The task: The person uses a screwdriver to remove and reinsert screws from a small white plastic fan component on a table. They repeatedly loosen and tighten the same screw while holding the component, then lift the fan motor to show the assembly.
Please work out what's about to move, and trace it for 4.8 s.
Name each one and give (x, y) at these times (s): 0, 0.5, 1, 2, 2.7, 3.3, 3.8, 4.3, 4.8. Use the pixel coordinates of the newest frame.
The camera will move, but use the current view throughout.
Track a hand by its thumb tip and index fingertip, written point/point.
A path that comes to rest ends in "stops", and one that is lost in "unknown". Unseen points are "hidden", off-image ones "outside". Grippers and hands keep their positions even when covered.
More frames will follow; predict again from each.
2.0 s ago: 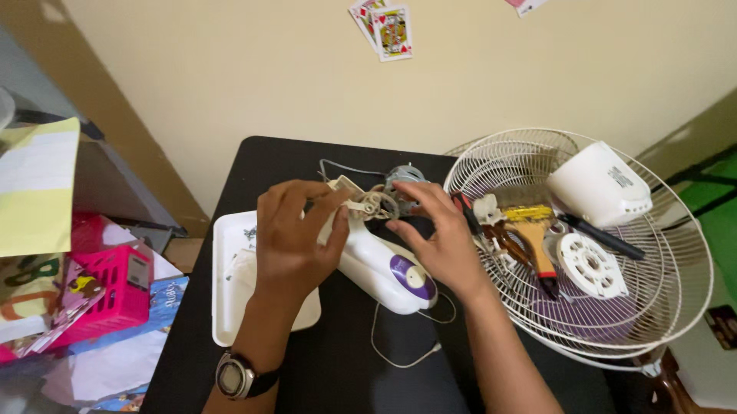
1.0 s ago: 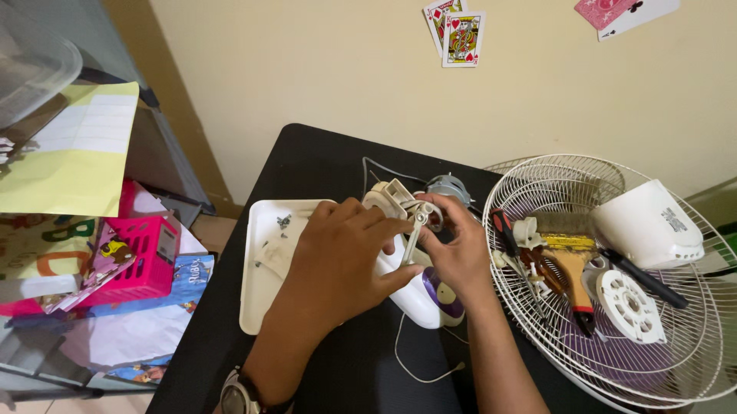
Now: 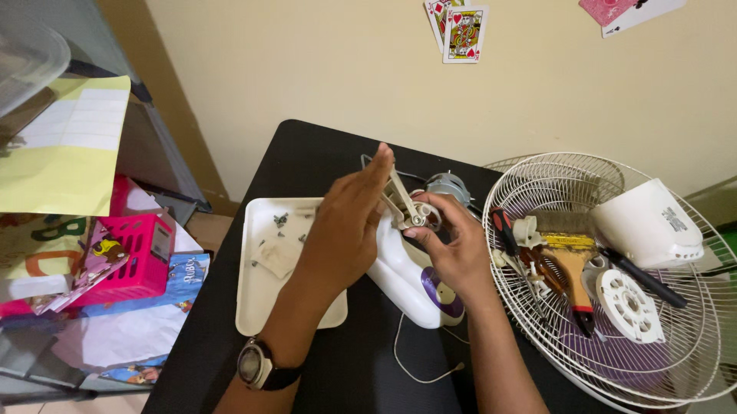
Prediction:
left hand: (377, 208)/(387, 148) (383, 216)/(415, 186) (400, 242)/(400, 222) (389, 208)/(384, 178) (382, 214)/(376, 201) (383, 207)/(384, 185) (389, 203)/(379, 162) (378, 208)/(372, 190) (371, 238)/(367, 222)

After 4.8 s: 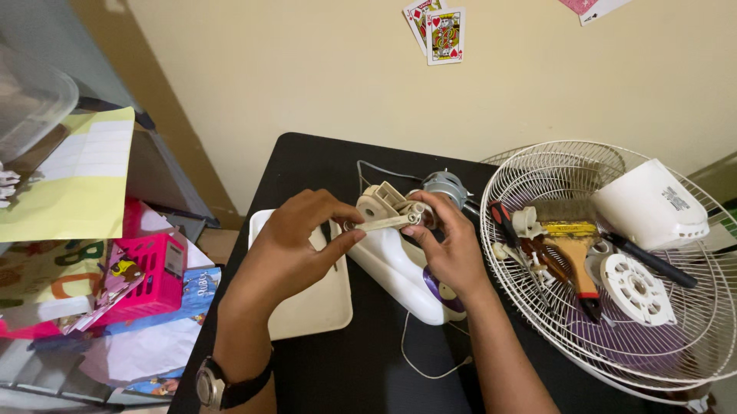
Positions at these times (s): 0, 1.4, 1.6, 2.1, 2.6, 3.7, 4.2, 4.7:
gray metal fan motor: (444, 189) (444, 189) (444, 189) (444, 189) (434, 193) (428, 197) (432, 194) (472, 181)
left hand: (361, 238)/(356, 223) (358, 198)/(353, 182) (356, 217)/(351, 209) (359, 196)/(348, 171) (394, 223)/(364, 174) (381, 227)/(368, 172) (379, 227)/(366, 170) (382, 224)/(366, 166)
right hand: (406, 229)/(411, 195) (402, 232)/(407, 197) (403, 232)/(408, 197) (402, 235)/(408, 196) (445, 207)/(447, 178) (424, 213)/(437, 180) (428, 200)/(444, 170) (492, 187)/(507, 163)

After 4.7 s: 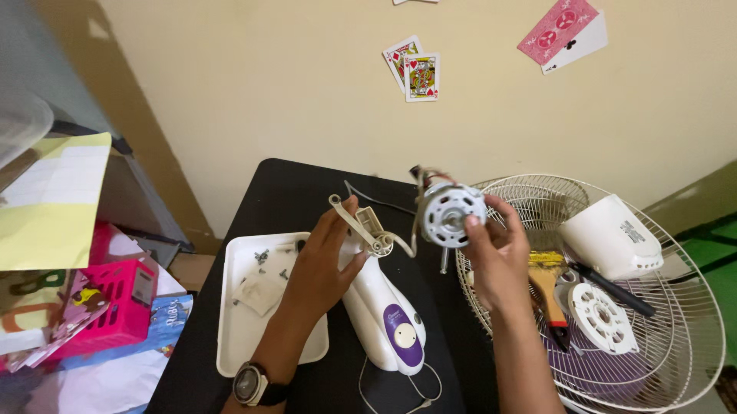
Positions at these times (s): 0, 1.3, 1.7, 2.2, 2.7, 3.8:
white fan base with purple dial and link arm: (380, 304) (374, 304) (374, 306) (375, 304) (381, 303) (408, 313)
gray metal fan motor: (451, 213) (444, 187) (428, 204) (441, 216) stops
left hand: (366, 253)/(352, 197) (370, 252)/(356, 201) (372, 254)/(354, 203) (364, 252)/(351, 206) (357, 247)/(343, 202) (431, 253)/(408, 201)
right hand: (470, 220)/(483, 197) (471, 209)/(475, 168) (468, 228)/(466, 171) (471, 236)/(478, 180) (486, 236)/(486, 182) (476, 221)/(479, 180)

